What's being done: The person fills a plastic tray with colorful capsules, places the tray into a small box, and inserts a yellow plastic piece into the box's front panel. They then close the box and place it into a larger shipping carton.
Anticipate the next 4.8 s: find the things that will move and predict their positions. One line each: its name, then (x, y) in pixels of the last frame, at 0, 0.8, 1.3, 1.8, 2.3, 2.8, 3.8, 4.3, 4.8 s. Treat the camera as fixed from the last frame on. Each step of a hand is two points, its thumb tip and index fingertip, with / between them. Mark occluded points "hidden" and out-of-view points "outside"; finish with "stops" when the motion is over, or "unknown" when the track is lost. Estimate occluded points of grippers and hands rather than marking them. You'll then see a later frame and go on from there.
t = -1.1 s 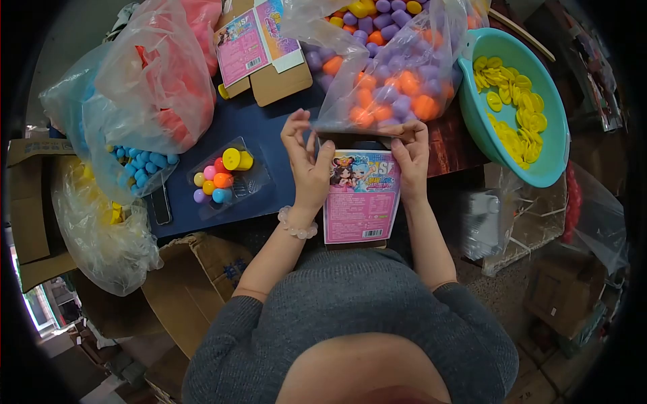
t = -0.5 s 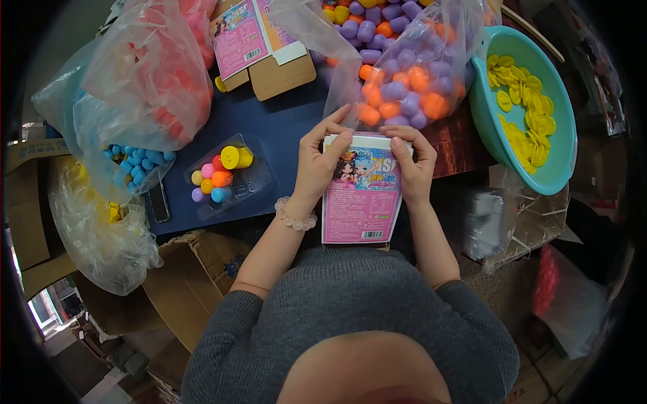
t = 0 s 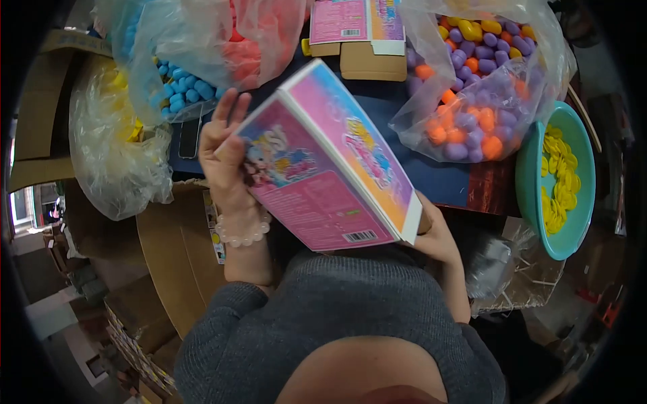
pink printed toy box: (321, 167) (190, 199) (223, 152) (275, 157) (268, 155) (304, 156) (325, 149) (320, 147) (306, 139)
clear plastic tray of colorful capsules: (276, 137) (249, 142) (334, 155) (350, 162) (325, 157) hidden hidden hidden hidden
left hand: (243, 139)/(238, 136) (178, 198)/(174, 182) (280, 167)/(285, 130) (306, 179)/(293, 137) (315, 177)/(302, 134) (363, 180)/(351, 131) (310, 191)/(326, 145) (313, 192)/(325, 144) (298, 174)/(309, 126)
right hand: (396, 237)/(399, 186) (288, 170)/(253, 118) (360, 190)/(348, 136) (370, 197)/(359, 142) (329, 183)/(333, 128) (365, 145)/(371, 137) (411, 148)/(405, 142) (545, 166)/(547, 162) (346, 93)/(343, 88)

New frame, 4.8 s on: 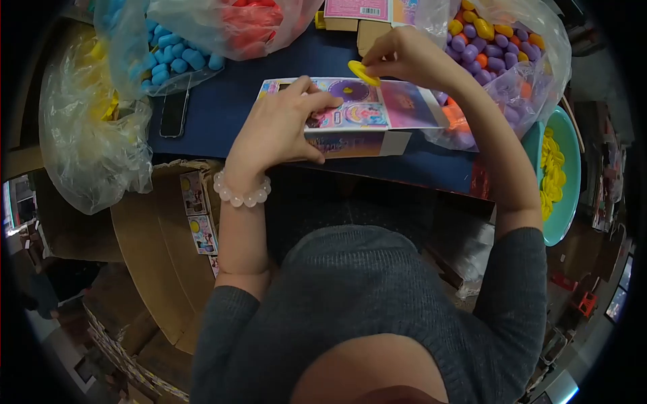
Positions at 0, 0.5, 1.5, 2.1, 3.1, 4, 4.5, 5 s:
pink printed toy box: (329, 115) (323, 116) (324, 152) (331, 151) (275, 132) (274, 148) (180, 280) (218, 273)
yellow plastic dial: (363, 73) (358, 76) (346, 128) (349, 136) hidden hidden (170, 267) (208, 267)
left hand: (315, 154)/(333, 101) (314, 139)/(331, 83) (341, 144)/(341, 112) (322, 191)/(351, 106) (260, 181)/(218, 133) (236, 218)/(169, 175) (173, 302)/(184, 296) (229, 280)/(230, 284)
right hand: (377, 70)/(371, 65) (362, 75)/(359, 75) (360, 144)/(352, 133) (392, 117)/(378, 114) (302, 161)/(267, 110) (308, 128)/(243, 145) (208, 251)/(174, 268) (316, 194)/(294, 181)

